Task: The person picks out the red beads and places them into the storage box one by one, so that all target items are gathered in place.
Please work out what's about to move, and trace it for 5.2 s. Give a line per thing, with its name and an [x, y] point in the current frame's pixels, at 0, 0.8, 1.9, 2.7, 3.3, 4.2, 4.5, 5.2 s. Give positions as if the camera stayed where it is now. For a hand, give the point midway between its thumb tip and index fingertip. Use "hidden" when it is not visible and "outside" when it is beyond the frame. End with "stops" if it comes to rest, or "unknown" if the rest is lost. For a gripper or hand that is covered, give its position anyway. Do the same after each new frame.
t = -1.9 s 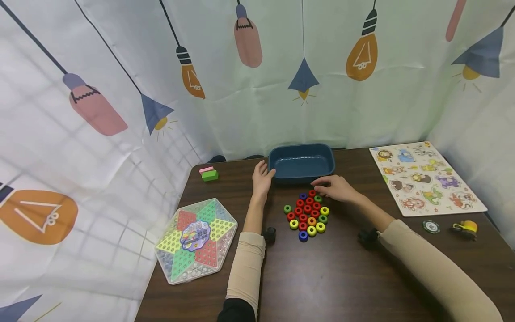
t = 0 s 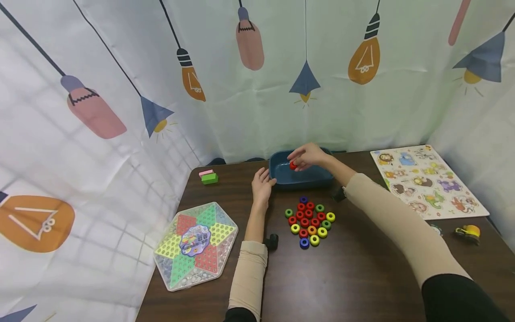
red bead: [293, 165] [283, 169] stops
red bead: [310, 206] [310, 206] [309, 209] [295, 166] [290, 169] stops
red bead: [301, 207] [301, 207] [301, 207] [301, 207] [301, 207] [299, 207] [299, 193] [297, 168]
right hand: [284, 161] [281, 164] [299, 206] [286, 162] [283, 162] [288, 207] [289, 192] [289, 165]

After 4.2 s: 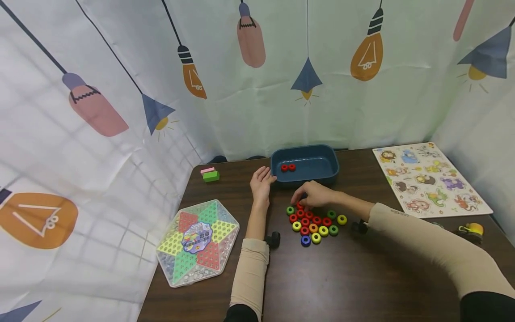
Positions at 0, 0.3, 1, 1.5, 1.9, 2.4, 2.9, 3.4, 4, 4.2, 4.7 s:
red bead: [300, 205] [300, 191] [298, 166] stops
red bead: [309, 214] [309, 214] [309, 214] [309, 214] [309, 214] [308, 214] [308, 214] [307, 162] stops
right hand: [290, 205] [290, 190] [291, 162] [292, 158] [293, 195] [296, 214] [299, 209] [299, 159] [301, 161] [303, 156] [311, 206]

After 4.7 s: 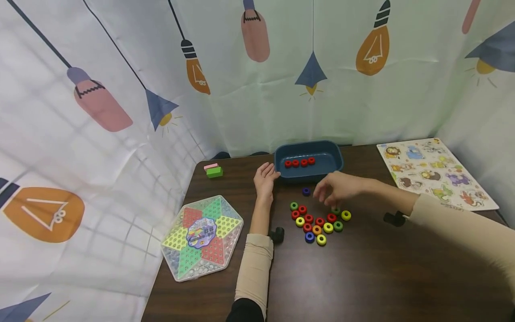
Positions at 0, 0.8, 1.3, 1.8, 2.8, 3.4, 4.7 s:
red bead: [332, 217] [327, 220] [319, 174] [319, 156] [318, 161] stops
red bead: [303, 210] [303, 210] [303, 210] [303, 210] [302, 209] [304, 201] [285, 172]
right hand: [315, 202] [319, 219] [312, 172] [312, 153] [292, 205] [293, 197] [280, 167]

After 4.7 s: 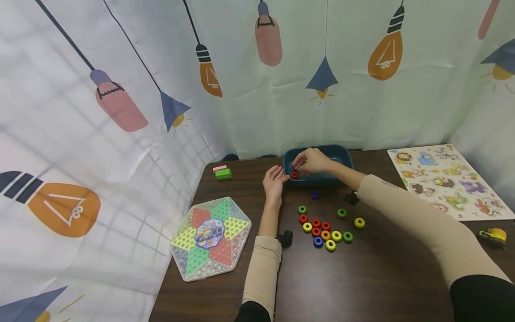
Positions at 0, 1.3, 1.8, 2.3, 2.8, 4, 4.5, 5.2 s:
red bead: [303, 218] [303, 208] [304, 166] [301, 172] stops
red bead: [316, 223] [316, 223] [316, 223] [316, 223] [316, 223] [312, 186] [310, 169] [310, 172]
right hand: [290, 169] [293, 206] [295, 164] [294, 168] [302, 204] [305, 187] [303, 168] [308, 185]

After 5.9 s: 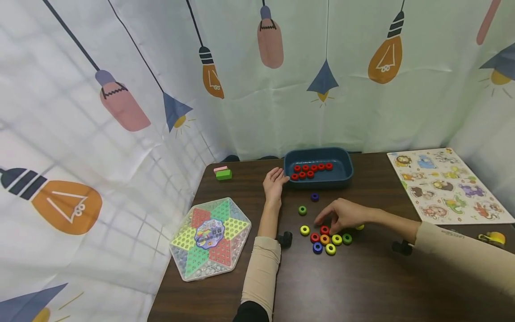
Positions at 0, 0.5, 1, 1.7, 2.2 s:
red bead: [325, 230] [321, 201] [318, 169] [318, 174] [318, 174]
right hand: [317, 231] [313, 202] [312, 169] [309, 194] [305, 237]

